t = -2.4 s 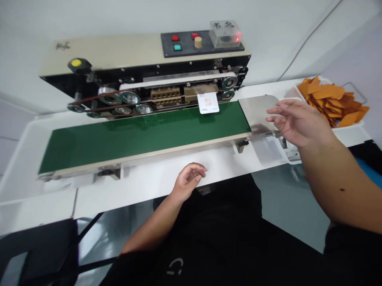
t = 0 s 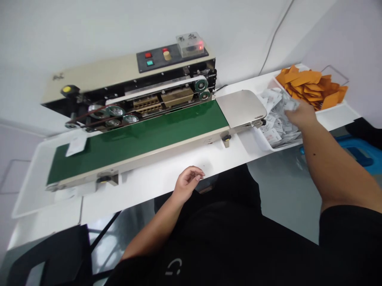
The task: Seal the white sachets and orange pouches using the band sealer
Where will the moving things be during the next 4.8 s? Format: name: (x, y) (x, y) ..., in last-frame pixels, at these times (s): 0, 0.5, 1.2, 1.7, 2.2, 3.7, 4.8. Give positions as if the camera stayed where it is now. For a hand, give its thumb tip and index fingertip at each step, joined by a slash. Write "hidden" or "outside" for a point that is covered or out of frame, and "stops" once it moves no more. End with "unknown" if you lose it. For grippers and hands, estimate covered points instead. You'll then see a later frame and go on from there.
bunch of white sachets: (279, 109) (290, 107) (312, 102) (218, 164) (209, 166) (193, 170) (190, 169)
white sachet: hidden hidden hidden hidden hidden (198, 108) (54, 154)
left hand: (200, 176)/(201, 174) (202, 176)/(203, 174) (205, 175)/(205, 173) (212, 171)/(209, 158) (204, 173)/(201, 164) (191, 167)/(191, 162) (186, 167)/(188, 162)

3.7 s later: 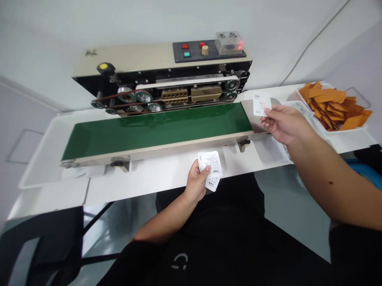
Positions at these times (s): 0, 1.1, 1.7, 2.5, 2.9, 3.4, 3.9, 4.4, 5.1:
bunch of white sachets: (210, 168) (207, 167) (222, 173) (220, 177) (218, 177) (216, 176) (215, 175) (215, 174) (212, 172)
white sachet: (261, 105) (112, 128) (112, 128) (112, 128) (112, 128) (112, 128) (112, 128) hidden hidden
white sachet: hidden hidden hidden (260, 156) (265, 151) (280, 147) (274, 140) (282, 137) (261, 107)
left hand: (210, 165)/(207, 160) (205, 164)/(204, 160) (225, 176)/(219, 164) (224, 180)/(216, 168) (222, 179)/(215, 168) (220, 177)/(214, 167) (219, 175)/(213, 166) (218, 173)/(212, 166) (215, 172)/(210, 165)
right hand: (261, 109)/(264, 112) (251, 131)/(254, 123) (227, 168)/(228, 166) (259, 153)/(258, 148) (260, 153)/(259, 147) (264, 150)/(269, 145) (274, 146)/(276, 142) (292, 146)/(284, 140) (262, 111)/(269, 100)

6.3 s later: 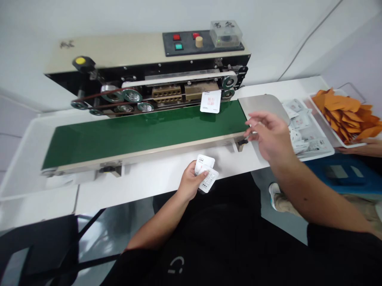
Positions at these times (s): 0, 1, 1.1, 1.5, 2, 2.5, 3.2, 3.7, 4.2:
bunch of white sachets: (207, 172) (211, 182) (211, 182) (206, 174) hidden hidden hidden hidden hidden
white sachet: hidden hidden hidden (220, 182) (234, 166) (249, 156) (228, 187) (226, 180) (214, 175)
white sachet: hidden hidden hidden hidden (205, 174) (204, 169) (234, 174) (236, 164) (264, 132)
left hand: (209, 171)/(204, 164) (215, 184)/(209, 174) (214, 184)/(209, 175) (212, 179)/(207, 172) (209, 175)/(205, 170) (208, 172)/(204, 167) (232, 193)/(230, 186) (226, 185)/(226, 178) (217, 179)/(216, 175)
right hand: (248, 122)/(249, 117) (215, 187)/(217, 186) (214, 187)/(217, 186) (223, 179)/(224, 177) (231, 171)/(234, 160) (246, 162)/(247, 156) (238, 167)/(230, 158) (238, 164)/(237, 167) (259, 139)/(261, 135)

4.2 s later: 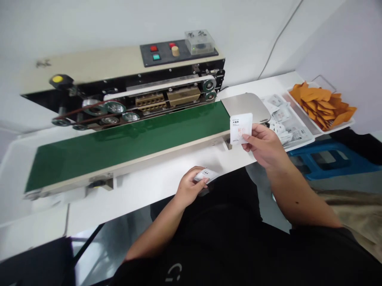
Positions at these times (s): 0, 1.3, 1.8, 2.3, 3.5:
white sachet: (206, 176) (203, 172) (201, 168) (213, 164) (235, 103)
white sachet: (241, 129) (212, 97) (189, 104) stops
left hand: (208, 179)/(208, 175) (206, 175)/(204, 173) (202, 171)/(201, 168) (215, 167)/(210, 162) (208, 173)/(207, 170)
right hand: (241, 136)/(243, 132) (217, 98)/(218, 99) (231, 146)/(229, 142) (222, 173)/(219, 169) (237, 109)/(238, 108)

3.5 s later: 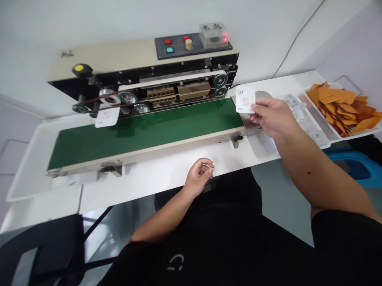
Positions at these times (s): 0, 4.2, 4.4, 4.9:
bunch of white sachets: hidden (319, 108) (285, 136) (219, 158)
left hand: (212, 168)/(211, 166) (219, 175)/(216, 174) (239, 171)/(234, 159) (221, 158)/(219, 148)
right hand: (248, 106)/(248, 104) (313, 112)/(315, 112) (281, 142)/(279, 134) (230, 164)/(229, 158)

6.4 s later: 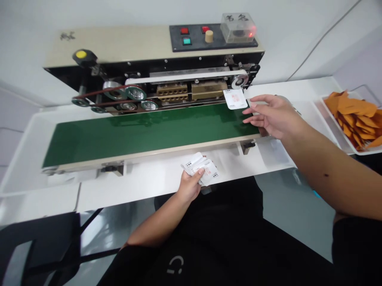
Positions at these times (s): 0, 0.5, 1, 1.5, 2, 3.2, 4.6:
bunch of white sachets: (201, 168) (208, 166) (209, 167) (209, 167) (202, 168) (197, 164) (206, 164)
white sachet: hidden (221, 171) (235, 165) (254, 168) (240, 238) (242, 96) (167, 109)
left hand: (203, 169)/(201, 157) (214, 166)/(211, 155) (218, 169)/(214, 156) (218, 168)/(213, 157) (210, 169)/(206, 159) (204, 164)/(200, 155) (215, 165)/(211, 156)
right hand: (248, 104)/(251, 102) (222, 178)/(221, 172) (238, 169)/(240, 169) (256, 166)/(258, 162) (236, 243)/(227, 224) (245, 96)/(248, 100) (271, 124)/(272, 121)

